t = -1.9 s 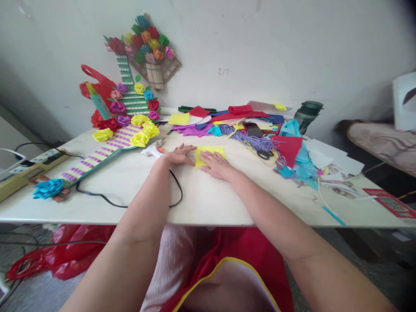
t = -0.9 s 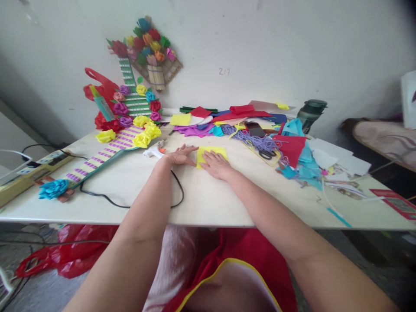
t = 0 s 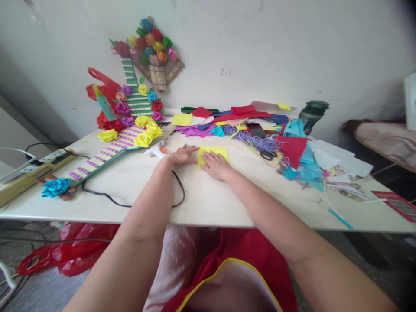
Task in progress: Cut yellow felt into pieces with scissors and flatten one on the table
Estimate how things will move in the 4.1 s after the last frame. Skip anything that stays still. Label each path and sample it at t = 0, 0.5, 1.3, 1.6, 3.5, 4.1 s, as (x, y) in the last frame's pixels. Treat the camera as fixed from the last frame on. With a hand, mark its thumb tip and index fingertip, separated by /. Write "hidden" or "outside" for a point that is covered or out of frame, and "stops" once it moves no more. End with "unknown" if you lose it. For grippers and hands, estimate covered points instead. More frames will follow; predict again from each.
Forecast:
left hand: (198, 162)/(198, 149) (198, 164)/(199, 150) (189, 137)/(191, 130) (182, 138)/(188, 135) (191, 141)/(193, 138) (197, 151)/(196, 146)

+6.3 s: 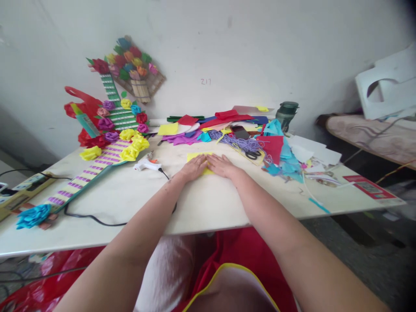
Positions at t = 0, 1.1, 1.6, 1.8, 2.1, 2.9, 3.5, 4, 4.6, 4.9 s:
left hand: (206, 163)/(206, 157) (213, 172)/(212, 161) (212, 172)/(212, 160) (210, 171)/(211, 159) (196, 159)/(198, 152) (184, 168)/(185, 165) stops
right hand: (206, 165)/(205, 157) (218, 159)/(215, 150) (221, 166)/(216, 153) (220, 167)/(216, 153) unknown

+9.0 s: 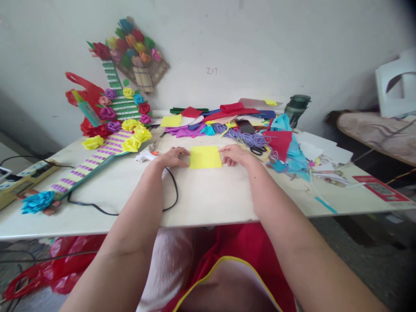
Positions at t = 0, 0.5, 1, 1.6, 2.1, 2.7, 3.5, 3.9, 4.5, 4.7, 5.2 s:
right hand: (221, 155)/(218, 154) (221, 153)/(218, 152) (204, 163)/(208, 149) unknown

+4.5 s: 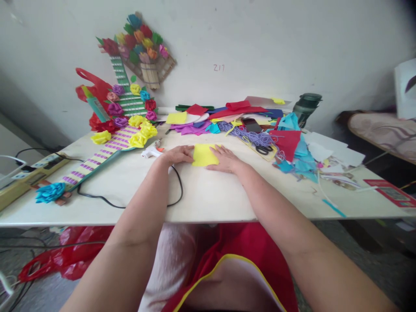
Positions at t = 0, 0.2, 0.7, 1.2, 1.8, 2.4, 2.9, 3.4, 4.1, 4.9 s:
left hand: (194, 161)/(193, 162) (193, 162)/(192, 162) (192, 161)/(191, 162) (192, 161)/(192, 158) (210, 154)/(211, 148) (211, 159)/(213, 152) (213, 161)/(213, 152) (216, 161)/(218, 153) (218, 167)/(220, 156) (214, 161)/(218, 154)

